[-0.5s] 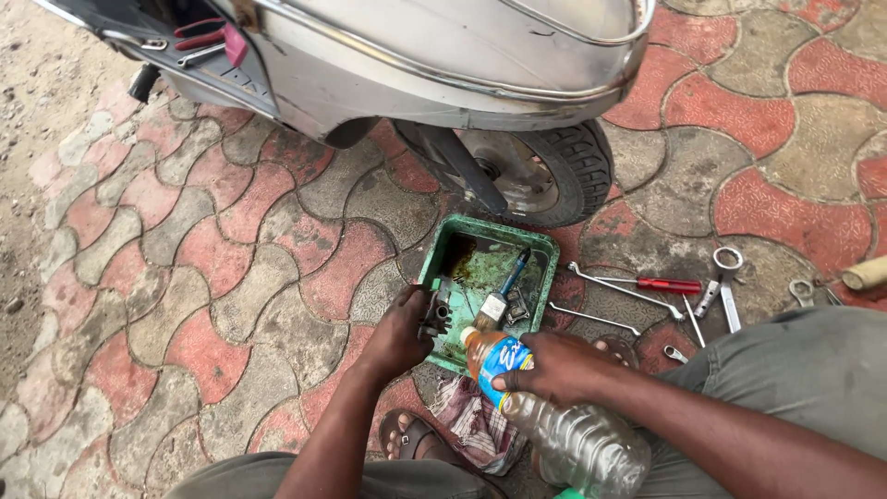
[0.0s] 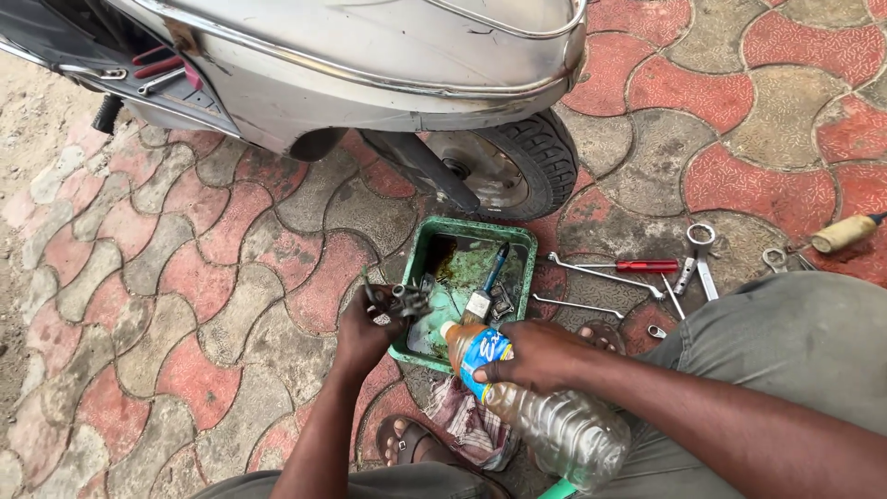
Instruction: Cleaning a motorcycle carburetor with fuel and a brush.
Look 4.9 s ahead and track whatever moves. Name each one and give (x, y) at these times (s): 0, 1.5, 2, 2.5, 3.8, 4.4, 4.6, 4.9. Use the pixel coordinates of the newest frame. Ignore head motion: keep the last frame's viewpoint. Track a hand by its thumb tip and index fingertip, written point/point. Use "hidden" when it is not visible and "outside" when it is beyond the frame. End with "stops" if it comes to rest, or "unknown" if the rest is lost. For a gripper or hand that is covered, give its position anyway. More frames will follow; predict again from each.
clear plastic fuel bottle with blue label: (534, 402) (597, 286) (630, 191) (504, 237) (505, 252) stops
metal carburetor: (402, 302) (417, 324) (390, 312) (332, 268) (284, 275) (370, 303) (361, 291) (391, 313)
left hand: (407, 323)/(391, 297) (430, 334)/(405, 303) (399, 325)/(395, 304) (349, 269)/(329, 286) (295, 269)/(282, 286) (386, 308)/(371, 288) (386, 294)/(359, 286) (355, 304)/(381, 302)
right hand: (475, 384)/(503, 368) (543, 278)/(588, 239) (609, 253)/(635, 189) (502, 262)/(511, 217) (504, 307)/(522, 304) (540, 369)/(507, 311) (550, 370)/(506, 309) (580, 345)/(536, 298)

